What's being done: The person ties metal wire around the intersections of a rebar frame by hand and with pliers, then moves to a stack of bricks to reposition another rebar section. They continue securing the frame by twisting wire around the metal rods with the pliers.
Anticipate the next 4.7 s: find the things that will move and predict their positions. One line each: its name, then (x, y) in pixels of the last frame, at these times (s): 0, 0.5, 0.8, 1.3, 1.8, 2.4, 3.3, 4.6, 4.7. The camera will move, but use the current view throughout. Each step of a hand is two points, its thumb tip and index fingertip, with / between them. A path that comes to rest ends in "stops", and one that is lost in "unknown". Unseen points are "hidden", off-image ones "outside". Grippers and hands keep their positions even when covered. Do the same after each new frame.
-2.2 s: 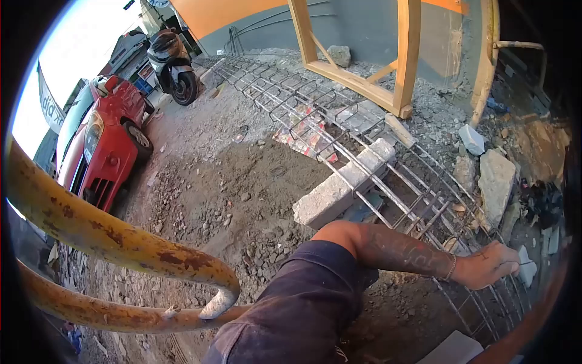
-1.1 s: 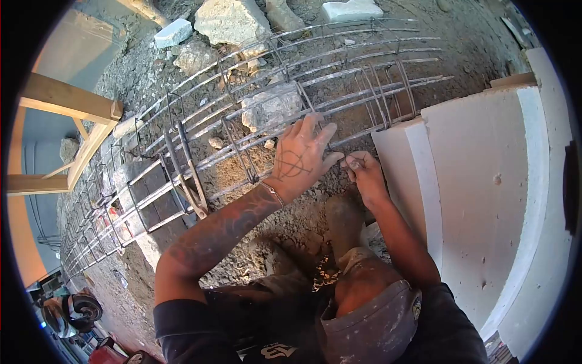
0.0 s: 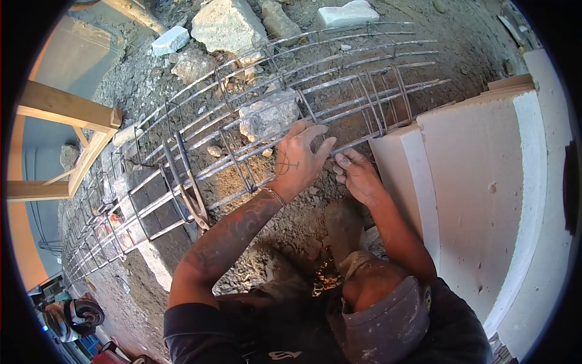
long metal pliers: (187, 186) (187, 186) (187, 186) (187, 186) (187, 186) (187, 186) (187, 186) (354, 118) (374, 175)
thin metal tie wire: (334, 157) (329, 153) (329, 152) (324, 162) (324, 159) (322, 155) (318, 147) hidden hidden
left hand: (331, 141)/(324, 132) (329, 135)/(323, 135) (330, 144)/(325, 141) (327, 172)/(317, 162) (317, 160)/(306, 166) (317, 158)/(317, 152) (323, 164)/(322, 155) (314, 144)/(316, 146) (314, 146)/(316, 149)
right hand: (340, 154)/(337, 157) (333, 160)/(332, 158) (328, 160)/(331, 156) (330, 162)/(332, 158) (326, 159)/(333, 158) (329, 157)/(334, 158) (318, 139)/(317, 139) (354, 174)/(354, 162) (388, 202)/(386, 191)

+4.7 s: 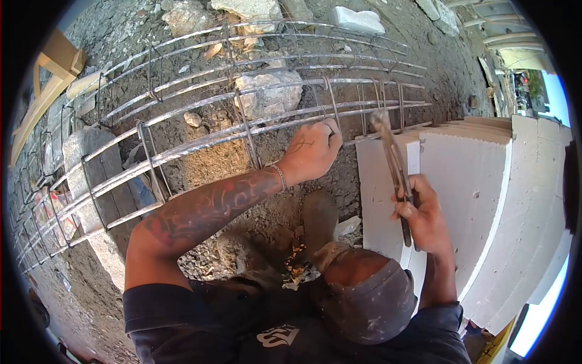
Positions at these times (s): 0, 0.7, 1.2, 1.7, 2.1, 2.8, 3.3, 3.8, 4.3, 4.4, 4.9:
long metal pliers: (397, 173) (371, 194) (370, 194) (373, 196) (373, 197) (382, 177) (388, 197) (403, 178) (401, 173) (401, 172) (379, 202)
left hand: (338, 136)/(334, 138) (339, 140)/(334, 141) (339, 144)/(334, 144) (339, 146)/(334, 146) (339, 144)/(334, 145) (332, 143)/(336, 132) (385, 197)/(386, 184) (393, 186)/(389, 172) (387, 170)/(385, 166) (387, 168)/(384, 166) (376, 192)/(378, 186)
right hand: (410, 196)/(410, 187) (392, 207)/(376, 199) (389, 207)/(375, 198) (385, 209)/(375, 201) (386, 206)/(379, 201) (397, 206)/(401, 196) (396, 216)/(396, 224) (424, 191)/(424, 185) (413, 186)/(420, 177) (412, 183)/(420, 175) (384, 211)/(379, 225)

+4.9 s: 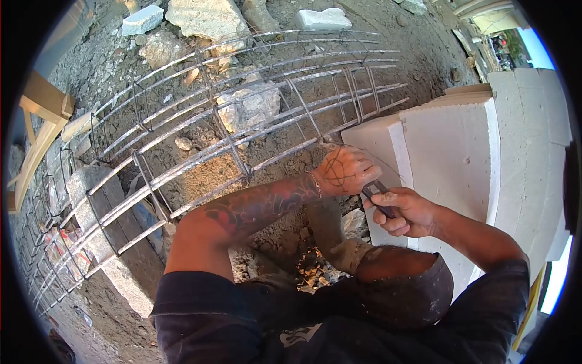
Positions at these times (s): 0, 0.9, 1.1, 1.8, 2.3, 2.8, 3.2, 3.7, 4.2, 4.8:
long metal pliers: (370, 188) (340, 160) (361, 195) (345, 158) (378, 191) (388, 183) (379, 123) (263, 146) (268, 140) (268, 140)
thin metal tie wire: hidden hidden hidden hidden hidden hidden (328, 73) (352, 58) (376, 45) hidden
left hand: (366, 179)/(367, 173) (367, 188)/(369, 180) (359, 192)/(359, 184) (375, 189)/(376, 183) (366, 186)/(375, 176) (371, 172)/(377, 163) (314, 90)/(309, 93) (176, 81)/(172, 79) (375, 48)/(364, 58) (307, 82)/(293, 82)
right hand: (375, 196)/(374, 210) (370, 206)/(375, 202) (369, 213)/(377, 208) (381, 209)/(384, 198) (380, 205)/(386, 202) (397, 202)/(400, 193) (385, 163)/(390, 160) (292, 160)/(293, 157) (390, 22)/(375, 12) (367, 37)/(354, 38)

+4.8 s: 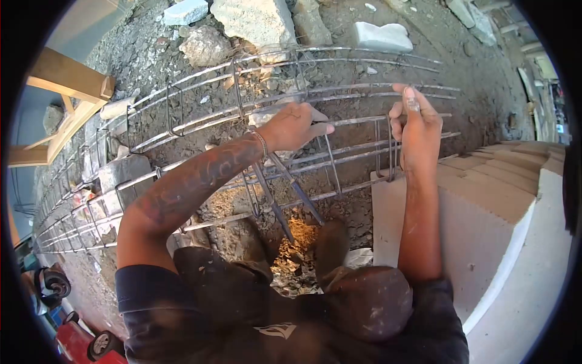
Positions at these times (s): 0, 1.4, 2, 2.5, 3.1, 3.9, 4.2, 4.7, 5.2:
thin metal tie wire: hidden (370, 121) (353, 131) hidden hidden hidden hidden (332, 123) (330, 121)
left hand: (336, 128)/(325, 118) (371, 118)/(361, 120) (341, 111)/(320, 116) (340, 116)/(321, 119) (338, 113)/(336, 113) (333, 113)/(339, 112) (338, 108)/(342, 105) (332, 104)/(331, 106) (333, 110)/(330, 111)
right hand: (413, 91)/(398, 88) (368, 132)/(360, 137) (368, 158)/(365, 160) (349, 142)/(348, 144) (355, 131)/(351, 132) (351, 138)/(352, 125) (348, 135)/(347, 127) (337, 136)/(343, 143) (327, 133)/(336, 141)

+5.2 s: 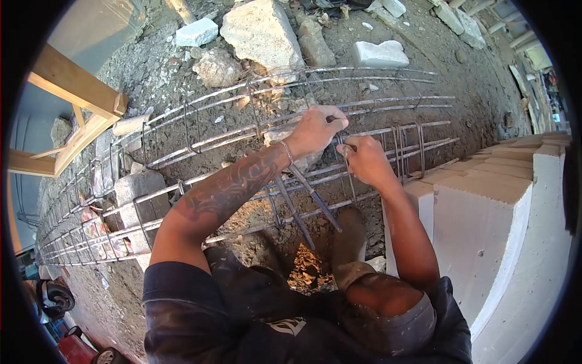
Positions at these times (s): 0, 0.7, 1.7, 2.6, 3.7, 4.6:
left hand: (345, 125)/(341, 126) (341, 145)/(333, 146) (342, 136)/(323, 134) (333, 151)/(323, 142) (332, 136)/(328, 138) (336, 134)/(329, 132)
right hand: (340, 146)/(348, 153) (340, 147)/(343, 149) (339, 148)/(344, 151) (339, 146)/(341, 149) (353, 151)/(349, 147) (355, 155)/(358, 154)

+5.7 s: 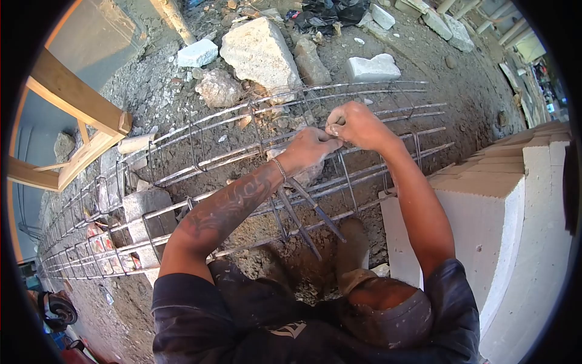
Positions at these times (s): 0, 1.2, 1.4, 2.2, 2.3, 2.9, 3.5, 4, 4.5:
long metal pliers: (305, 212) (305, 204) (325, 194) (413, 150) (408, 133) (374, 118) (373, 114) (363, 116) (350, 113)
thin metal tie wire: (335, 136) (335, 149) stops
left hand: (338, 147)/(333, 147) (331, 135)/(330, 145) (330, 135)/(329, 143) (332, 137)/(330, 145) (330, 139)/(327, 147) stops
right hand: (331, 129)/(333, 130) (320, 241)/(328, 214) (351, 216)/(354, 206) (451, 108)/(438, 108) (440, 92)/(429, 92) (384, 90)/(384, 83) (387, 79)/(382, 75) (372, 87)/(380, 76) (351, 68)/(354, 69)

